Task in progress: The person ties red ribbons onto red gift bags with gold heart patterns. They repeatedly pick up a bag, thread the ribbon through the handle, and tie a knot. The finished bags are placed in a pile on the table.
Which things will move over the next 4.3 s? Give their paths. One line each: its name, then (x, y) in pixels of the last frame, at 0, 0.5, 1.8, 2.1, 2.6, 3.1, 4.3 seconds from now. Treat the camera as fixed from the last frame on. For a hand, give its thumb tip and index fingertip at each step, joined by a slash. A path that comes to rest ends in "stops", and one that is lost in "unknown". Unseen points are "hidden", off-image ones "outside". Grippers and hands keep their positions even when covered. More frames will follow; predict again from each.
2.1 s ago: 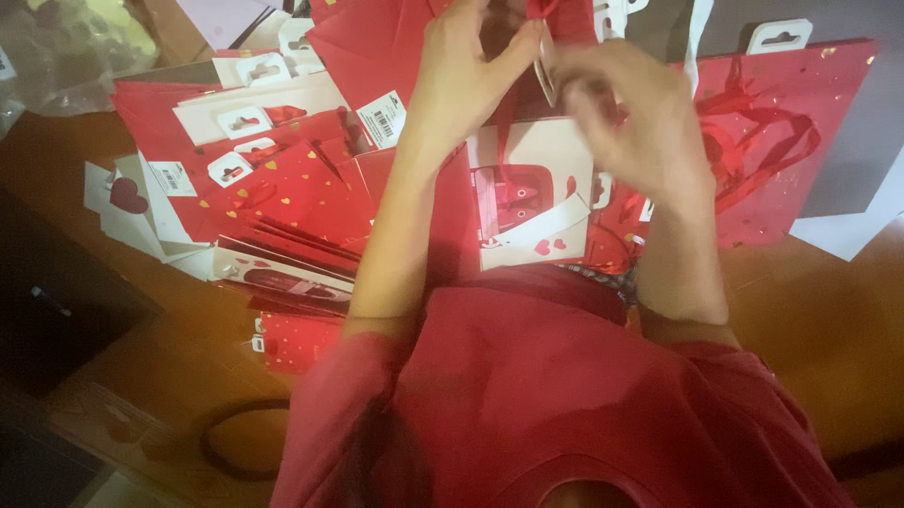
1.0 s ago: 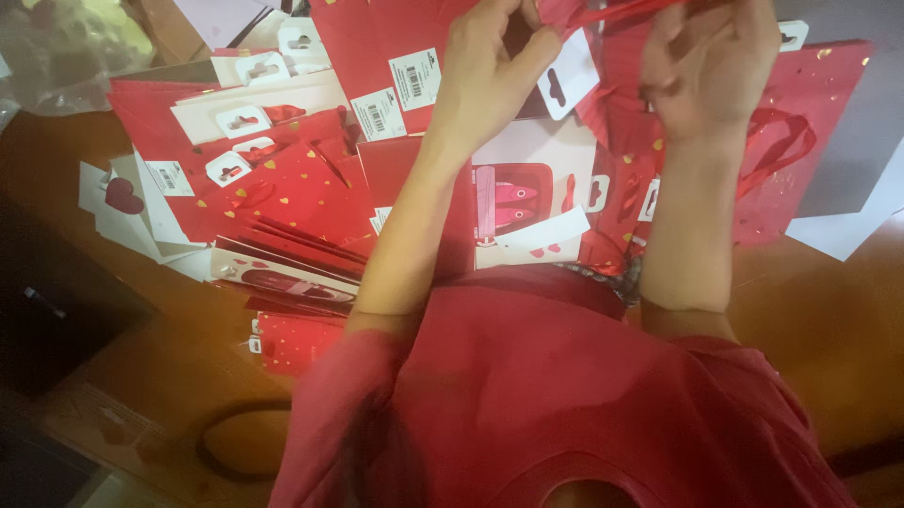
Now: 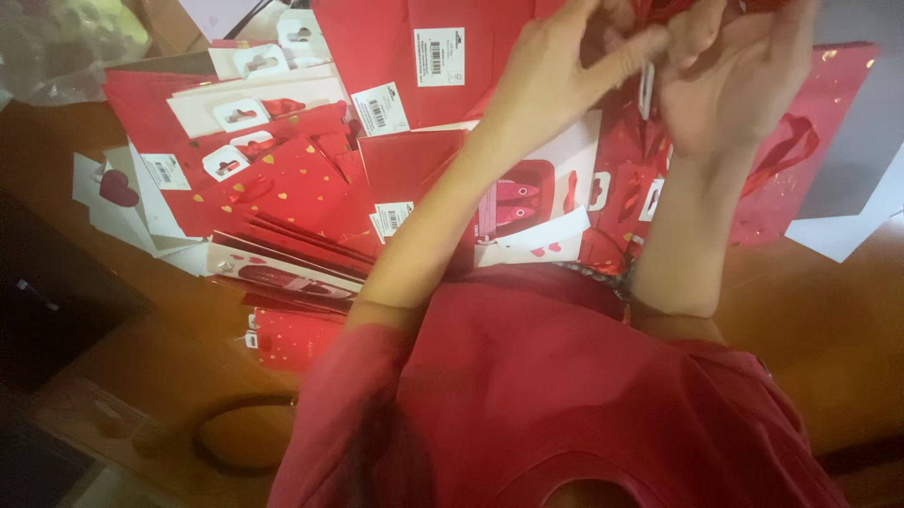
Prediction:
red gift bag with gold hearts: (501, 42) (504, 40) (498, 45) (498, 47) (498, 48) (497, 46) (511, 60)
left hand: (648, 40)/(621, 18) (628, 22)/(625, 18) (638, 37)/(628, 14) (625, 19)/outside (615, 14)/outside (621, 10)/outside (628, 121)/(615, 82)
right hand: outside outside (665, 29)/outside (661, 26)/outside (646, 29)/outside (654, 18)/(649, 1) (651, 99)/(638, 62)

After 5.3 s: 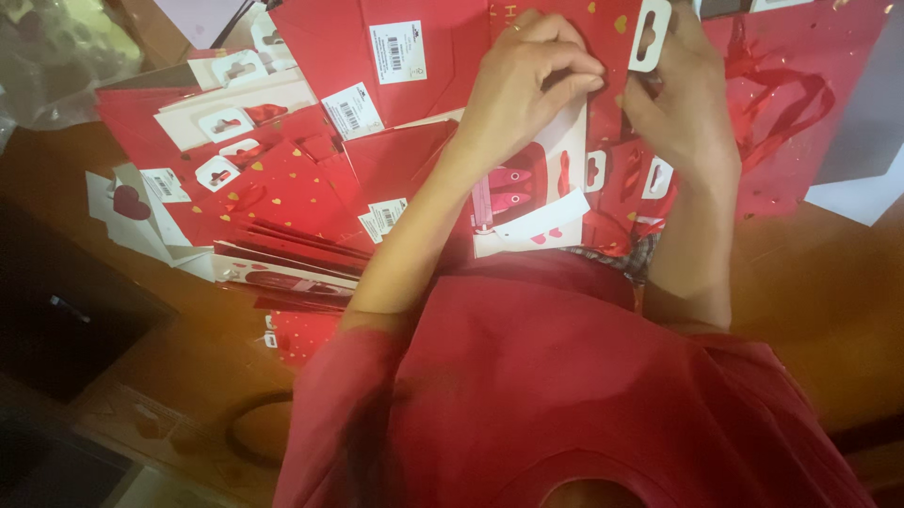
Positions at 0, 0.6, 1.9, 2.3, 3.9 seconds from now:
red gift bag with gold hearts: (477, 45) (473, 28) (427, 53) (472, 63) (468, 200)
red gift bag with gold hearts: (325, 54) (325, 54) hidden hidden (428, 44)
red satin ribbon: hidden hidden (566, 71) (616, 31) (554, 197)
left hand: (595, 82)/(591, 71) (571, 37)/(585, 5) (552, 48)/(547, 42) (498, 43)/(502, 12) outside
right hand: (626, 78)/(613, 40) (633, 33)/(645, 19) (589, 43)/(595, 53) (635, 33)/(657, 34) (601, 81)/(602, 43)

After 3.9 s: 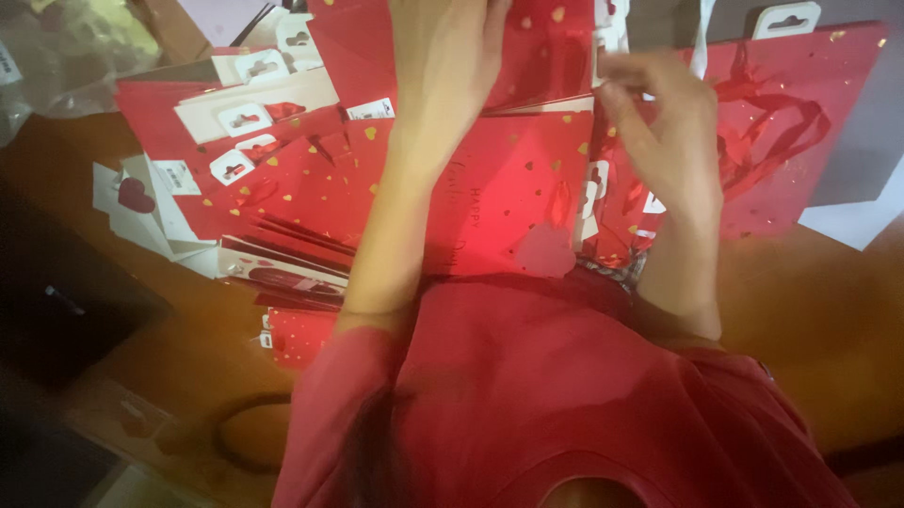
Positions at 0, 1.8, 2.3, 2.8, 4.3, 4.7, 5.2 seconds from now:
red gift bag with gold hearts: (452, 49) hidden (443, 32) (445, 40) (302, 154) (381, 66) (423, 45)
red satin ribbon: hidden hidden hidden hidden (552, 87) (572, 67) (550, 13)
right hand: (606, 93)/(609, 59) (621, 62)/(618, 27) (652, 10)/outside unknown

